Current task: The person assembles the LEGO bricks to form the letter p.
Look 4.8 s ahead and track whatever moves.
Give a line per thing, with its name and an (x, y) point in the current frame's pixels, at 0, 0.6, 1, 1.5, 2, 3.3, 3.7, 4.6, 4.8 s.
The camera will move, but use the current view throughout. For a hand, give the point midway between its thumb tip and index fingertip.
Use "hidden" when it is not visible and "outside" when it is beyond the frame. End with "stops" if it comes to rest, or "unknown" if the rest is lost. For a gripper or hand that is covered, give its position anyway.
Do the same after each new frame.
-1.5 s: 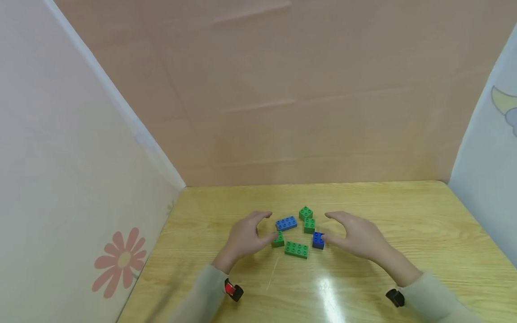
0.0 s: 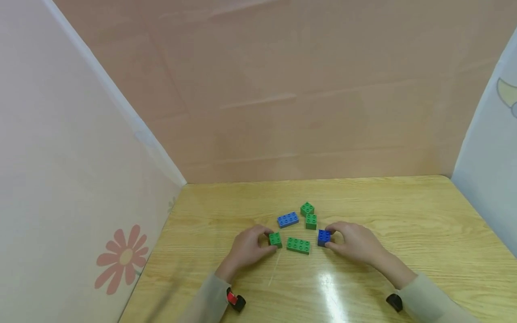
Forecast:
green square brick: (275, 240) (286, 256) (298, 259) (299, 260) (298, 261) (299, 266) stops
dark blue square brick: (324, 238) (324, 249) (321, 250) (317, 250) (308, 252) (302, 255) stops
left hand: (280, 244) (291, 259) (303, 264) stops
right hand: (331, 242) (331, 252) (329, 254) (324, 254) (315, 256) (308, 260) stops

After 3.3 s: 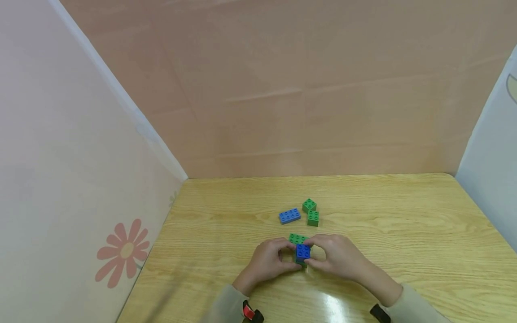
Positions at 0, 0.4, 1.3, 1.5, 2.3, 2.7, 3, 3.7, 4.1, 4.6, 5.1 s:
long green brick: (298, 239) (298, 239) (298, 239) (298, 239) (298, 239) (298, 239) (298, 239) (300, 239) (300, 239) (302, 236) (305, 231)
right hand: (309, 257) (307, 258) (307, 258) (307, 257) (307, 257) (313, 249) (312, 243) (307, 244) (307, 245) (308, 242) (311, 236)

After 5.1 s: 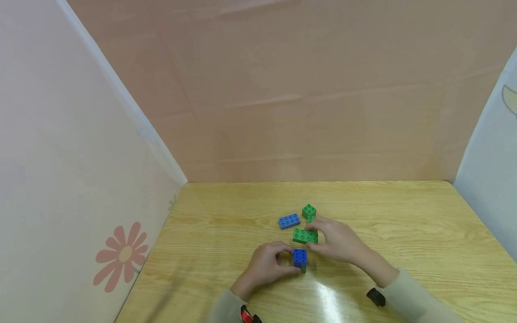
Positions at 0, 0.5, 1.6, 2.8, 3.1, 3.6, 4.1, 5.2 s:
long green brick: (305, 236) (307, 247) (306, 253) stops
right hand: (311, 241) (311, 251) (313, 260) (312, 260) (306, 259) (306, 259) (313, 238) (319, 227)

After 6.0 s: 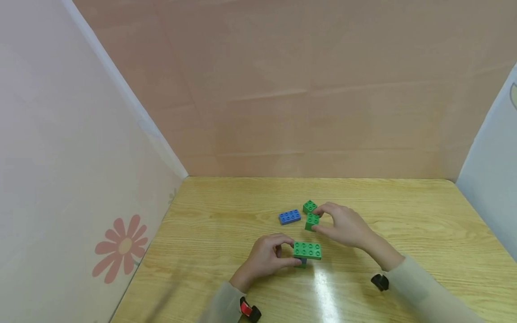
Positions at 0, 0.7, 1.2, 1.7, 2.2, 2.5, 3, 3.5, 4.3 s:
green square brick: (312, 222) (305, 232) (301, 240) (301, 242) stops
right hand: (318, 224) (310, 234) (306, 243) (306, 245) (306, 249) (307, 249) (307, 250) (307, 247) (311, 228)

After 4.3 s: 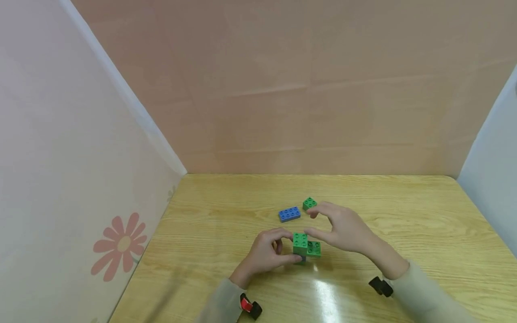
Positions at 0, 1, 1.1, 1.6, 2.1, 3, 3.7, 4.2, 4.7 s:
green square brick: (309, 204) (309, 205) (310, 205) (311, 205) (311, 204) (319, 222) (322, 240) (322, 244) (321, 244)
right hand: (311, 226) (314, 207) (314, 207) (315, 207) (316, 206) (323, 224) (326, 243) (325, 248) (325, 248)

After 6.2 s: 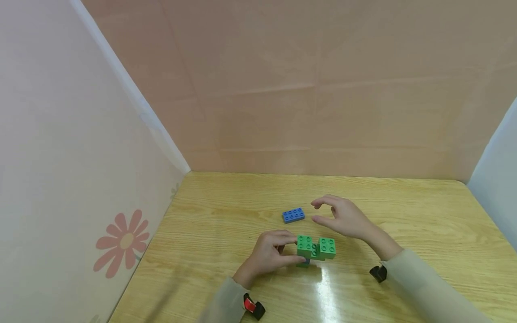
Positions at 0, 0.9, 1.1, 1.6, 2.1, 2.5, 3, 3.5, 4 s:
long light blue brick: (293, 215) (293, 215) (293, 215) (295, 215) (298, 212) (302, 208) (307, 214) (311, 228) (315, 238)
right hand: (317, 214) (302, 214) (301, 216) (301, 219) (305, 215) (309, 212) (315, 220) (320, 235) (323, 244)

